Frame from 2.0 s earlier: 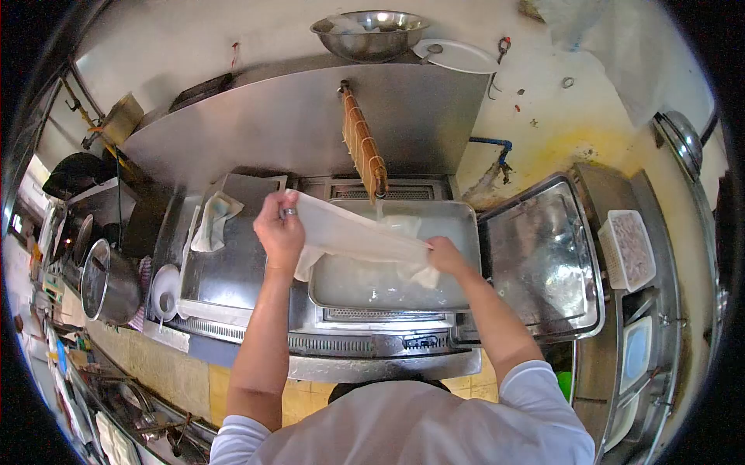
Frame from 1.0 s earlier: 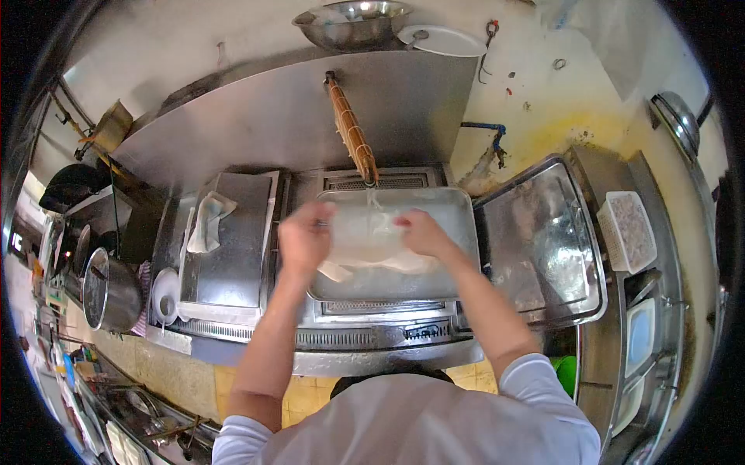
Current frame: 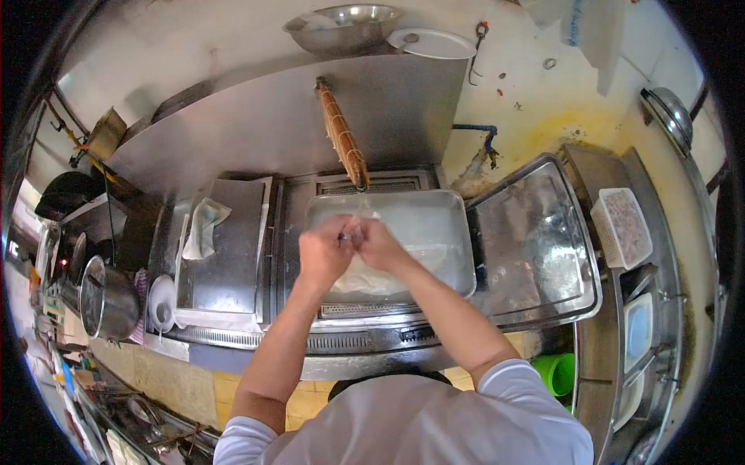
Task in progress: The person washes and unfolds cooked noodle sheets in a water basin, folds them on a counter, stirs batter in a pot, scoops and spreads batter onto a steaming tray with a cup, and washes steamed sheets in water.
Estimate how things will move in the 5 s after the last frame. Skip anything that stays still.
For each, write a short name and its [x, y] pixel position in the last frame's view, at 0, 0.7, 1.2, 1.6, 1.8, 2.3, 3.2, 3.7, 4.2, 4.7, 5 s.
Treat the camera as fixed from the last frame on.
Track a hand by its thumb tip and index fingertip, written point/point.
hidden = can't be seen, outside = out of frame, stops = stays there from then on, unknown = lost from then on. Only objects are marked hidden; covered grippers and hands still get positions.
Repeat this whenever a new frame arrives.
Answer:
thin white cloth sheet: [367, 277] [334, 249] [366, 265] [356, 269] [342, 255] [341, 258] [335, 247] [335, 249] [350, 278] [351, 261] [362, 251]
left hand: [333, 234]/[343, 220] [225, 211]/[226, 215] [376, 227]/[376, 223] [358, 214]/[361, 206] [310, 213]/[317, 198] [304, 213]/[310, 200] [284, 203]/[282, 187] [260, 194]/[263, 197] [372, 238]/[369, 228] [348, 195]/[356, 185] [330, 206]/[327, 202]
right hand: [358, 244]/[350, 236] [437, 235]/[430, 230] [378, 226]/[377, 227] [360, 224]/[351, 224] [379, 244]/[376, 249] [383, 247]/[377, 249] [392, 245]/[387, 242] [404, 239]/[403, 238] [370, 231]/[370, 232] [366, 230]/[359, 226] [422, 247]/[420, 240]

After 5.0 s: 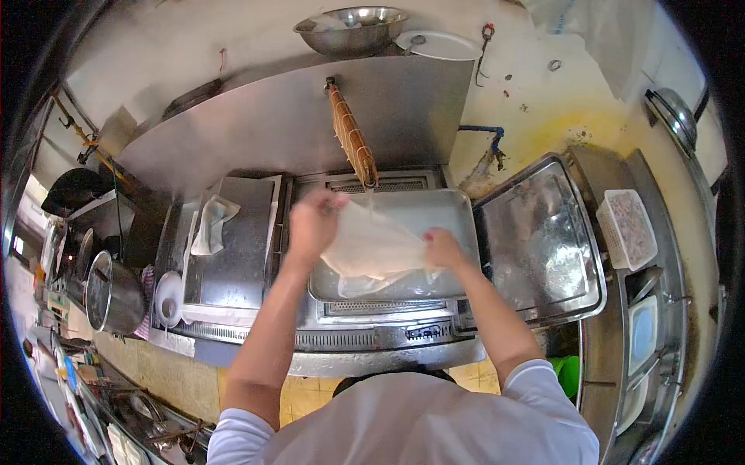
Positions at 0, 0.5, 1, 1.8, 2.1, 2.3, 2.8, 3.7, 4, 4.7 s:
thin white cloth sheet: [370, 248] [368, 248] [371, 256] [388, 267] [361, 251] [375, 266] [377, 274] [385, 263] [417, 247] [382, 266]
left hand: [339, 202]/[337, 198] [309, 217]/[315, 201] [326, 231]/[334, 214] [369, 234]/[373, 229] [292, 215]/[294, 209] [340, 237]/[349, 224] [339, 232]/[349, 218] [385, 209]/[384, 209] [383, 256]/[380, 258] [285, 245]/[289, 252]
right hand: [429, 245]/[427, 238] [417, 241]/[416, 239] [391, 227]/[387, 220] [387, 228]/[384, 226] [425, 241]/[422, 242] [379, 229]/[370, 226] [365, 237]/[359, 229] [383, 217]/[384, 219] [456, 181]/[457, 189] [483, 235]/[483, 242]

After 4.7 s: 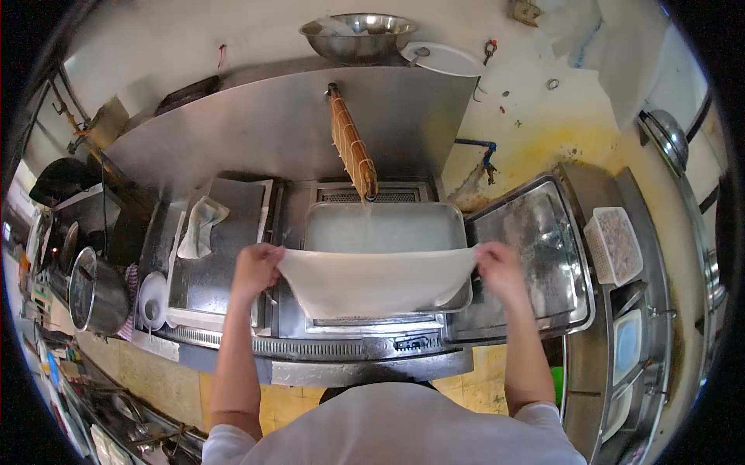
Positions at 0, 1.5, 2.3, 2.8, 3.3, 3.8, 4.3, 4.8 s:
thin white cloth sheet: [376, 279] [383, 255] [383, 255] [383, 255] [383, 255] hidden hidden hidden
swivel faucet with bamboo mat: [353, 146] [389, 127] [386, 125] [386, 125] hidden hidden hidden hidden
left hand: [278, 255]/[282, 262] [354, 268]/[352, 266] [343, 350]/[337, 333] [297, 435]/[286, 430] outside outside outside outside
right hand: [479, 252]/[477, 258] [452, 147]/[481, 131] [358, 357]/[358, 331] [310, 426]/[289, 409] outside outside outside outside

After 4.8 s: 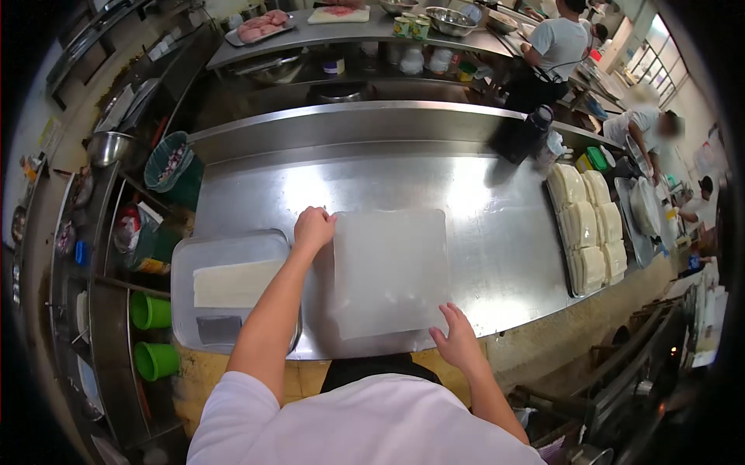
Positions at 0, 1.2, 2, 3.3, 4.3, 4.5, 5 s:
steamed rice noodle sheet: [391, 271] [392, 277] [391, 275] [389, 289] [393, 297] stops
left hand: [335, 218]/[326, 220] [350, 214]/[342, 212] [346, 216]/[339, 216] [339, 285]/[337, 278] [347, 259]/[341, 255] stops
right hand: [433, 330]/[444, 306] [428, 264]/[435, 243] [419, 217]/[414, 217] [417, 270]/[426, 245] [374, 261]/[379, 240] [366, 249]/[369, 231] [429, 253]/[420, 253]

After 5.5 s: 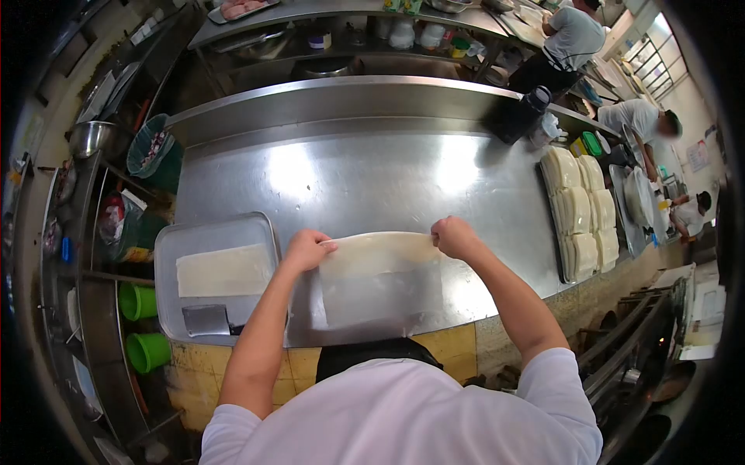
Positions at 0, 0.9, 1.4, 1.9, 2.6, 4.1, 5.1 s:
steamed rice noodle sheet: [381, 270] [385, 308] [388, 303] [389, 305] [426, 310] [227, 294] [223, 272]
left hand: [335, 247]/[330, 244] [326, 333]/[324, 325] [325, 311]/[316, 298] [339, 308]/[333, 308] [427, 311]/[416, 311] [173, 285]/[174, 287] [177, 267]/[172, 267]
right hand: [438, 237]/[437, 238] [424, 316]/[422, 307] [338, 303]/[340, 294] [371, 312]/[371, 300] [452, 334]/[454, 323] [251, 292]/[250, 292] [245, 266]/[247, 264]

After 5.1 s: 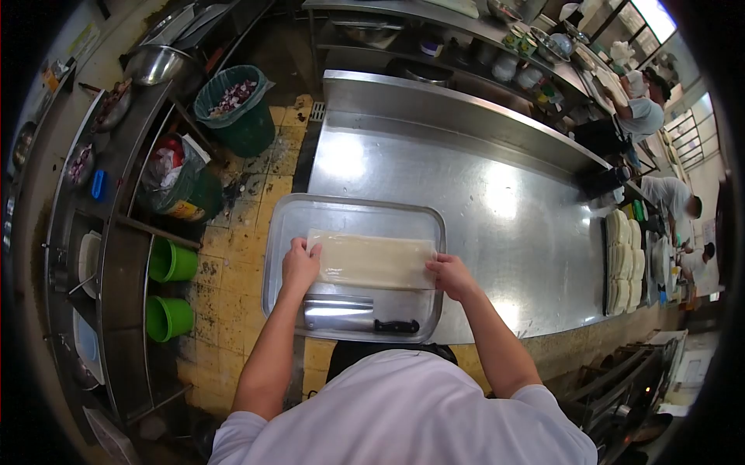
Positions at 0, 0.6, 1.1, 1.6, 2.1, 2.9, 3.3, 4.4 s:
left hand: [319, 246]/[304, 244] [330, 274]/[318, 263] [464, 336]/[458, 321] [553, 396]/[556, 383] [572, 441]/[575, 435] [592, 460]/[592, 462] stops
right hand: [427, 262]/[421, 259] [436, 288]/[439, 276] [476, 338]/[477, 324] [550, 401]/[550, 391] [575, 445]/[575, 441] outside outside outside

